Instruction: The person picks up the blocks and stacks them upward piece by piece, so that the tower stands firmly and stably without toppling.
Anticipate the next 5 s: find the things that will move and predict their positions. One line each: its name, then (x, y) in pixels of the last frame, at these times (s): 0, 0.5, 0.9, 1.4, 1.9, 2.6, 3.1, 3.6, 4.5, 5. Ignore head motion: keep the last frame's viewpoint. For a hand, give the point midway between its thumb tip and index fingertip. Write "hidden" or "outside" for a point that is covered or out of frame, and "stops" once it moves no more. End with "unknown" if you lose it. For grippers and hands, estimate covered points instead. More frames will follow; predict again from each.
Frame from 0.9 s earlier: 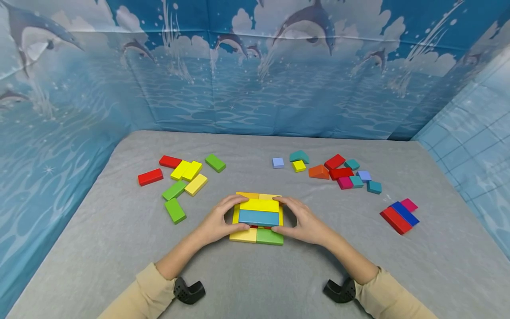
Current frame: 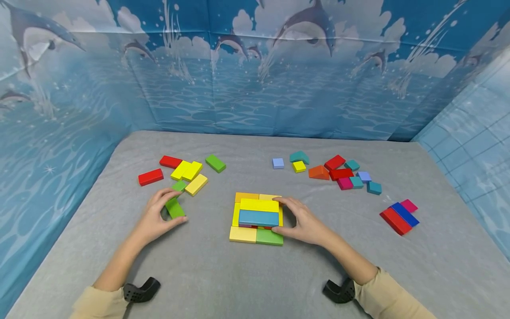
green rectangular block: (175, 209) (176, 211) (218, 203) (262, 210) stops
green rectangular block: (179, 186) (179, 186) (179, 186) (179, 186) (179, 186) (179, 186) (176, 190) (173, 194) (244, 206) (253, 208)
left hand: (192, 206) (186, 213) (227, 205) (270, 212) (273, 212) (203, 189) (190, 192) (185, 195) (256, 208) (266, 210)

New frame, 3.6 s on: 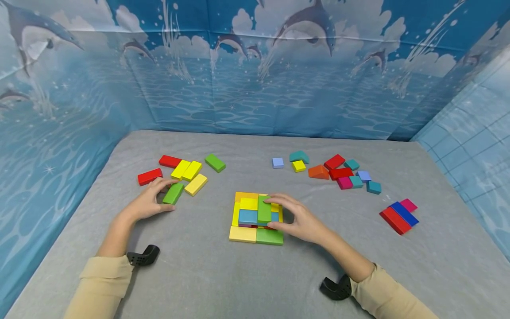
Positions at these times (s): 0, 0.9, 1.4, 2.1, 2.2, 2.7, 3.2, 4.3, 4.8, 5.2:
green rectangular block: (173, 194) (245, 206) (253, 208) stops
pale yellow rectangular block: (196, 184) (196, 184) (196, 184) (196, 184) (196, 184) (196, 184) (200, 182) (260, 199) stops
left hand: (185, 194) (256, 207) (266, 210) (259, 202) (248, 192) (202, 188) (204, 185) (261, 201) (261, 200) (228, 176)

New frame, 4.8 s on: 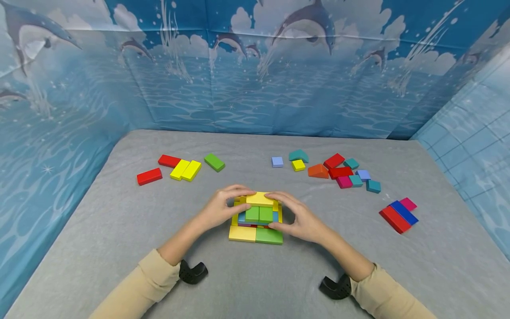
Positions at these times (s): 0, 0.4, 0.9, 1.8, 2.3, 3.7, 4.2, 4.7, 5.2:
bright yellow rectangular block: (191, 170) (191, 170) (192, 170) (216, 176) (251, 212) (260, 211) stops
bright yellow rectangular block: (180, 169) (180, 169) (180, 169) (180, 169) (180, 169) (180, 169) (180, 169) (182, 168) (216, 169)
left hand: (260, 200) (227, 176) (199, 173) (219, 181) (251, 215) (262, 214) (211, 171) (190, 172) (222, 173)

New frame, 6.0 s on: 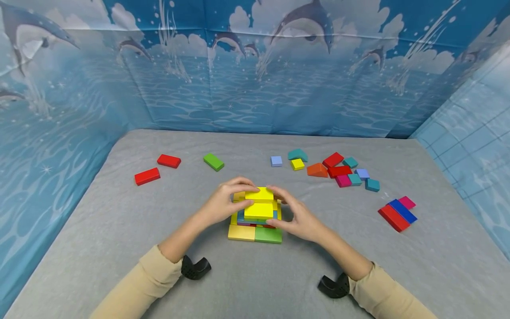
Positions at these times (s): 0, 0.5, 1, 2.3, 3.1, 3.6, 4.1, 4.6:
green rectangular block: (214, 161) (214, 161) (214, 162) (232, 178) (256, 210) (259, 207) stops
left hand: (264, 197) (258, 189) (223, 163) (238, 181) (261, 212) (265, 210) (262, 206) (188, 162)

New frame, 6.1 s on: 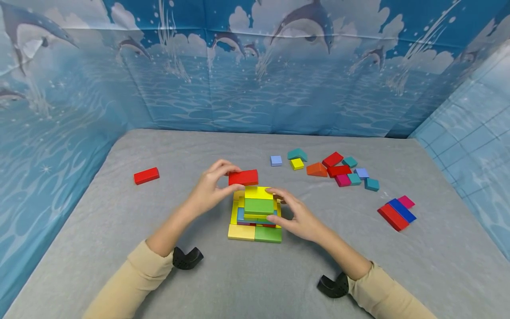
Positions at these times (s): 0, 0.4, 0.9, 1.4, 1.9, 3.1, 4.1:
red rectangular block: (243, 178) (256, 189) stops
red rectangular block: (146, 175) (146, 175) (146, 175) (146, 175) (145, 175) (245, 203) (260, 205)
left hand: (249, 180) (263, 191) (266, 191) (213, 167) (152, 177) (248, 206) (263, 208)

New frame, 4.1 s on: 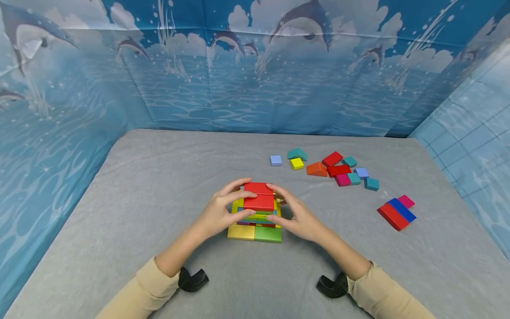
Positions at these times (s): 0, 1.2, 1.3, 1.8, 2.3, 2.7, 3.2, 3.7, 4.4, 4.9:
red rectangular block: (332, 159) (332, 159) (331, 159) (328, 158) (318, 149) (273, 179) (259, 186) stops
left hand: (262, 206) (262, 206) (262, 205) (262, 205) (261, 201) (258, 195) (259, 196) stops
right hand: (276, 201) (346, 155) (346, 156) (341, 158) (332, 153) (291, 180) (275, 187) (298, 169) (345, 170) (346, 172)

